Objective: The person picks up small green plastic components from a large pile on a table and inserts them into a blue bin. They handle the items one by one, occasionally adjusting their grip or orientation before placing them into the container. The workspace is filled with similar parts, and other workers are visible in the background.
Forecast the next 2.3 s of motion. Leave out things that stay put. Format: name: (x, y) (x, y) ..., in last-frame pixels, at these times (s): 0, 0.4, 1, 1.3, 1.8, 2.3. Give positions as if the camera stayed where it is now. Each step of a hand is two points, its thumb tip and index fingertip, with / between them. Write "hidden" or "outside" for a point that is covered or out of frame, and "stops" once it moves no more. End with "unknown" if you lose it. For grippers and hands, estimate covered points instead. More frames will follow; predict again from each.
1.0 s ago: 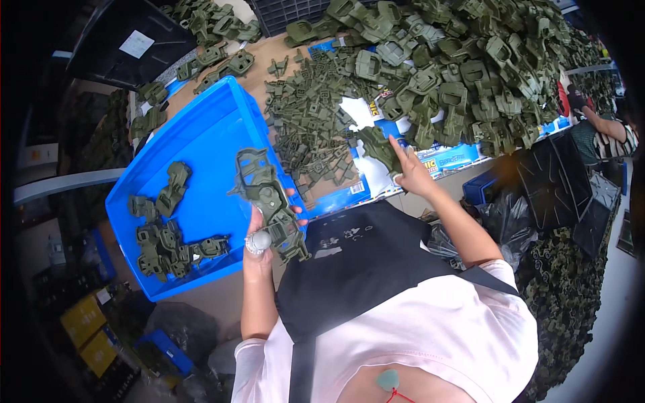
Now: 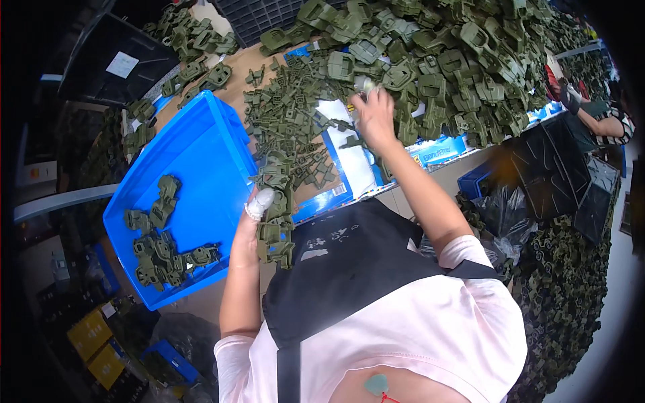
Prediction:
green toy vehicle body: (274, 210) (274, 205) (287, 202) (284, 215) (303, 225) (305, 227)
small green plastic part: (351, 142) (351, 142) (352, 144) (369, 209) hidden hidden
green plastic vehicle shell: (390, 100) (396, 99) (371, 77) stops
left hand: (265, 192)/(276, 182) (265, 189)/(274, 178) (279, 179)/(286, 168) (274, 198)/(288, 180) (316, 217)/(316, 193) (323, 232)/(318, 200)
right hand: (362, 112)/(354, 99) (410, 93)/(391, 83) (362, 141)/(350, 137) (375, 210)/(358, 206) (358, 202)/(339, 194) (345, 204)/(333, 200)

